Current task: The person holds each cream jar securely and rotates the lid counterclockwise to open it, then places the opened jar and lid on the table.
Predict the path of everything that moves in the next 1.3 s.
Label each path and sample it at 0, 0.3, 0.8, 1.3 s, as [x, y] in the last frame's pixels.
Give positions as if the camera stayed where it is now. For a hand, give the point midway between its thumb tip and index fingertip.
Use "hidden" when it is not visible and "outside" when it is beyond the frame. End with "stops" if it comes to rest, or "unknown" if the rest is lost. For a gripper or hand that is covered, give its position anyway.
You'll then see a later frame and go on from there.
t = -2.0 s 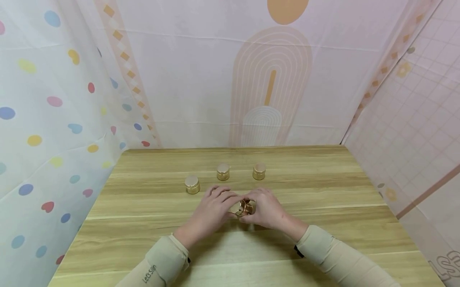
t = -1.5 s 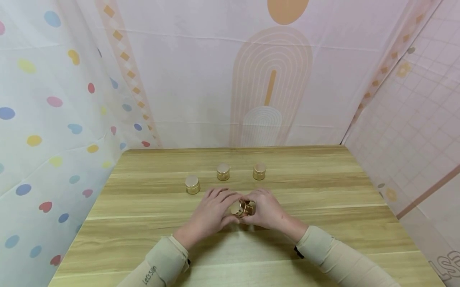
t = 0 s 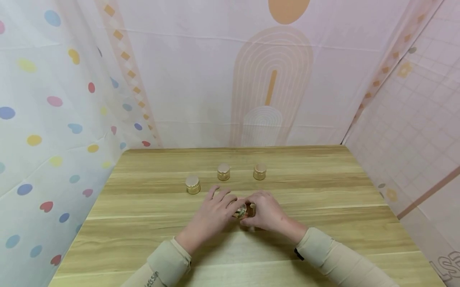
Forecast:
gold cream jar: [249, 210] [249, 209] [271, 198] [273, 198]
gold lid with white lining: [239, 210] [235, 209] [249, 200] [255, 201]
left hand: [229, 207] [228, 206] [241, 201] [247, 202]
right hand: [230, 212] [234, 210] [256, 200] [259, 199]

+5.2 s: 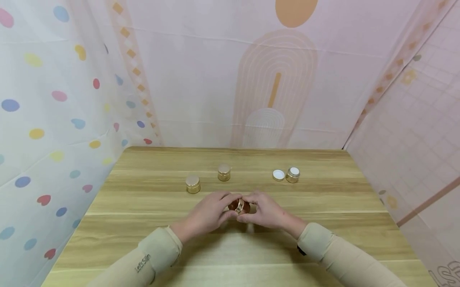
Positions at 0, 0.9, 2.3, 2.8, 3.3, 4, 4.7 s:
left hand: [229, 203] [233, 195] [233, 201] [234, 202] stops
right hand: [225, 210] [229, 201] [233, 201] [233, 205] stops

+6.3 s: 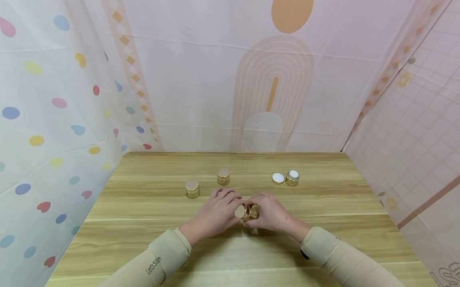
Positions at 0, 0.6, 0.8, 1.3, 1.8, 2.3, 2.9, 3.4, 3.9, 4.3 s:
gold cream jar: [253, 212] [253, 213] [253, 213] [253, 213] [252, 214] [252, 216] [252, 215] [254, 209] [257, 204] [259, 202]
right hand: [233, 214] [233, 216] [233, 216] [233, 217] [233, 218] [232, 218] [232, 218] [240, 211] [244, 204] [245, 202]

